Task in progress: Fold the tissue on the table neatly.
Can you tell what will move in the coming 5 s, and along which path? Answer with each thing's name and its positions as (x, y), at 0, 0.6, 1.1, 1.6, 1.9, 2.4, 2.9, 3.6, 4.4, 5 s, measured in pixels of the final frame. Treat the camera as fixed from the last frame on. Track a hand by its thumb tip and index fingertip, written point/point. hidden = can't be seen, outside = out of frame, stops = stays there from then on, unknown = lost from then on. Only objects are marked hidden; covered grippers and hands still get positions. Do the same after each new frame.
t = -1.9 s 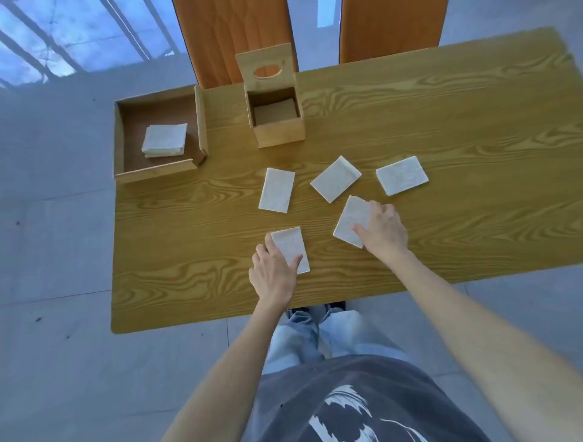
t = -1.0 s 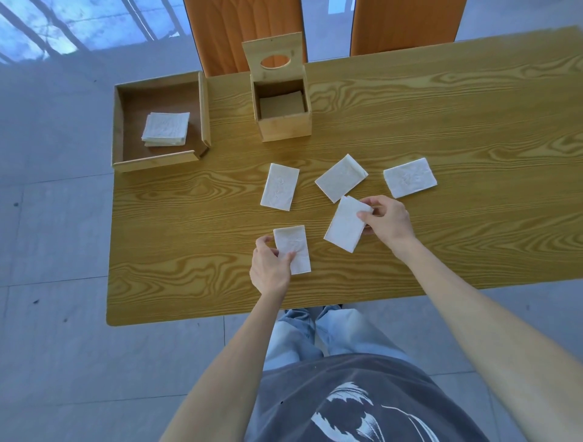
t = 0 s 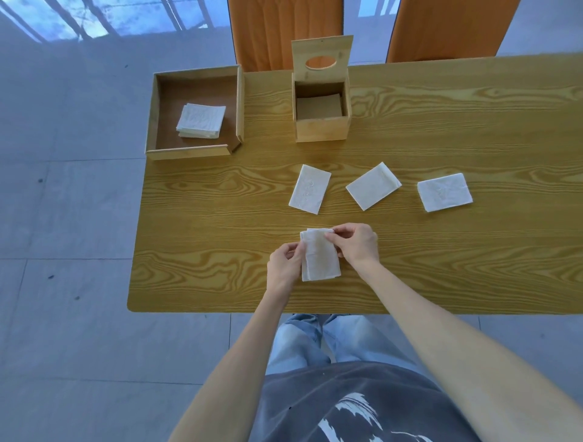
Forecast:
white folded tissue: (315, 256) (293, 245) (276, 238) (277, 238) (278, 239) (274, 239) (287, 232) (320, 215) (326, 211) (324, 212)
white folded tissue: (322, 253) (296, 245) (280, 237) (281, 236) (280, 239) hidden hidden hidden hidden hidden
white folded tissue: (310, 190) (310, 190) (307, 187) (310, 186) (292, 202) (280, 235) (292, 230) (324, 213) stops
white folded tissue: (373, 186) (373, 186) (373, 186) (373, 186) (373, 186) (373, 186) (373, 186) (371, 187) (368, 185) (352, 198)
left hand: (306, 241)/(303, 246) (287, 242)/(283, 238) (267, 229)/(269, 231) (265, 231)/(269, 232) (263, 233)/(268, 232) (269, 233)/(270, 233) (287, 234)/(281, 228) (314, 213)/(311, 210) (316, 205)/(311, 203) (313, 202)/(311, 203)
right hand: (325, 235)/(330, 232) (317, 208)/(326, 207) (305, 197)/(327, 196) (319, 198)/(324, 193) (305, 213)/(309, 207) (292, 240)/(297, 235) (300, 235)/(309, 227) (381, 180)/(392, 176) (384, 175)/(387, 176) (369, 175)/(366, 178)

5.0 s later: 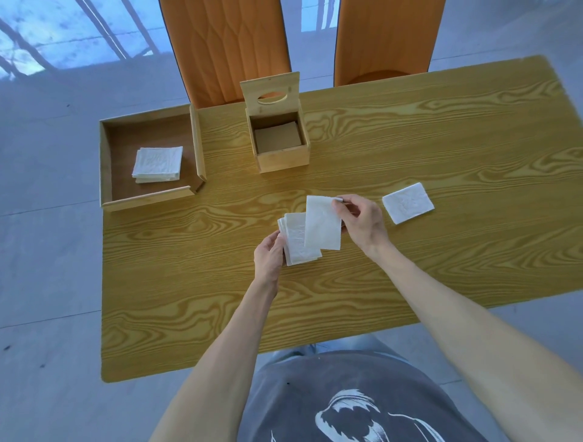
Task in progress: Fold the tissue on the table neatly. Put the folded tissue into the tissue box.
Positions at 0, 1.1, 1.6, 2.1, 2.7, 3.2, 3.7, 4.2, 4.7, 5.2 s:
white folded tissue: (299, 240) (305, 239) (329, 238) (333, 239) (332, 239) (330, 240) (328, 243) (304, 219) (305, 233) (306, 231)
white folded tissue: (323, 222) (306, 238) (329, 238) (330, 239) (330, 238) hidden hidden hidden hidden hidden
white folded tissue: (407, 203) (407, 203) (407, 203) (408, 204) (382, 211) (333, 233) (330, 242) hidden hidden hidden
left hand: (286, 232)/(284, 232) (299, 239)/(288, 233) (321, 238)/(311, 232) (323, 239)/(312, 232) (323, 238)/(312, 232) (319, 234)/(313, 232) (327, 240)/(326, 234) (301, 228)/(287, 212) (310, 241)/(297, 226) (284, 245)/(297, 226)
right hand: (336, 200)/(334, 202) (340, 211)/(337, 204) (406, 192)/(393, 185) (400, 202)/(398, 187) (377, 197)/(377, 194) (335, 222)/(336, 221) (331, 226)/(339, 224) (310, 226)/(313, 219) (317, 230)/(316, 222) (319, 234)/(315, 225)

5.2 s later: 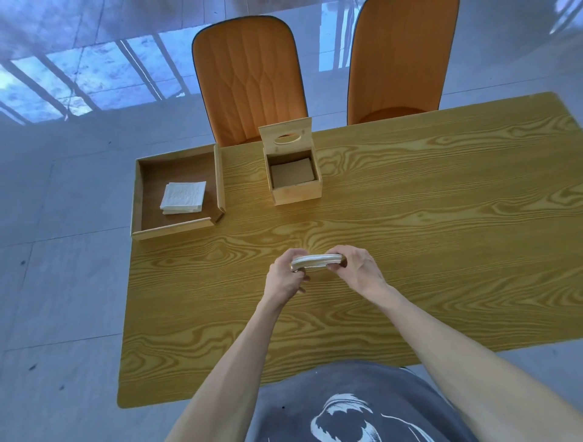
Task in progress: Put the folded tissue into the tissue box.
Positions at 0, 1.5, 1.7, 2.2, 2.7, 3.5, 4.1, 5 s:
white folded tissue: (317, 262) (293, 160) (290, 160) (291, 169) (291, 170) (285, 167) stops
left hand: (296, 275)/(308, 256) (276, 160)/(272, 155) (274, 162)/(269, 158) (274, 162)/(269, 162) (270, 156)/(267, 158) (220, 185)/(219, 190) (157, 195)/(151, 196) (167, 192)/(158, 190)
right hand: (330, 265)/(327, 256) (311, 151)/(316, 148) (306, 150)/(311, 149) (309, 157)/(316, 165) (307, 150)/(313, 148) (274, 166)/(279, 168) (197, 189)/(205, 181) (193, 195)/(201, 195)

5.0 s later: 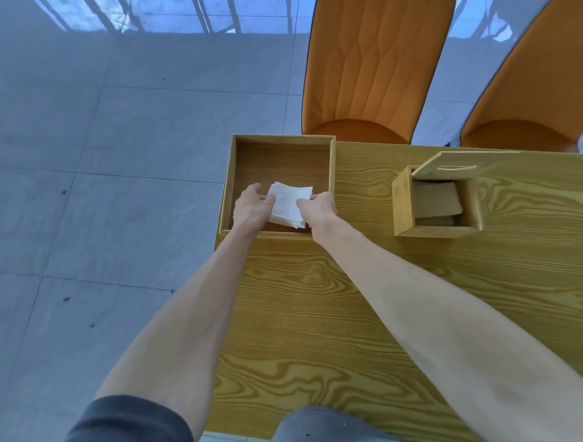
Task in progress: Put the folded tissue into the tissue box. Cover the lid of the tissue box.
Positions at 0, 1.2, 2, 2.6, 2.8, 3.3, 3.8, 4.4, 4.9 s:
stack of white tissues: (289, 204) (319, 204) (454, 206) (436, 202) (433, 202) (431, 205) (431, 205) (431, 205) hidden
wooden tissue box lid with oval hole: (460, 165) (460, 165) (460, 165) (460, 165) (460, 165) (460, 165) (467, 168) (459, 194) (447, 200)
left hand: (273, 192)/(257, 183) (307, 207)/(298, 200) (449, 206)/(434, 199) (435, 191)/(418, 193) (429, 190)/(416, 190) (429, 158)/(413, 170) (452, 143)/(439, 159) (445, 204)/(409, 198) (428, 220)/(404, 209)
right hand: (303, 203)/(308, 201) (337, 202)/(342, 194) (496, 210)/(497, 199) (480, 193)/(480, 195) (470, 192)/(478, 185) (524, 164)/(512, 170) (533, 141)/(499, 172) (507, 201)/(502, 194) (478, 218)/(478, 211)

